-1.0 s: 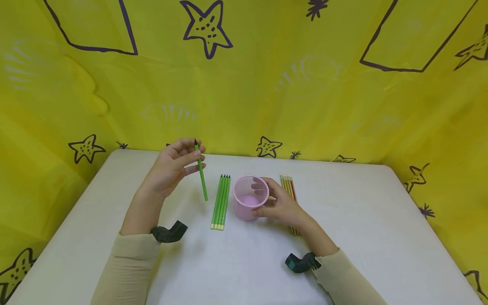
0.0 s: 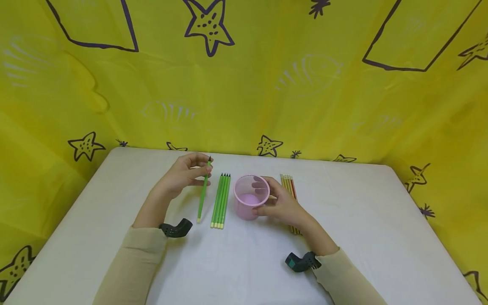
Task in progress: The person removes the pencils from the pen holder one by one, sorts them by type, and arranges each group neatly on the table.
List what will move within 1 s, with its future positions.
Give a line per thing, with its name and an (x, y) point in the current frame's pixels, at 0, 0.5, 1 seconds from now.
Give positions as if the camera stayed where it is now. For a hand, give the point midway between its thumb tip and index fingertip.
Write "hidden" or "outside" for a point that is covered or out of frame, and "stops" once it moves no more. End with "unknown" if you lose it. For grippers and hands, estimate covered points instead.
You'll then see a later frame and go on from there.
green pencil: (204, 191) (205, 196) (214, 201)

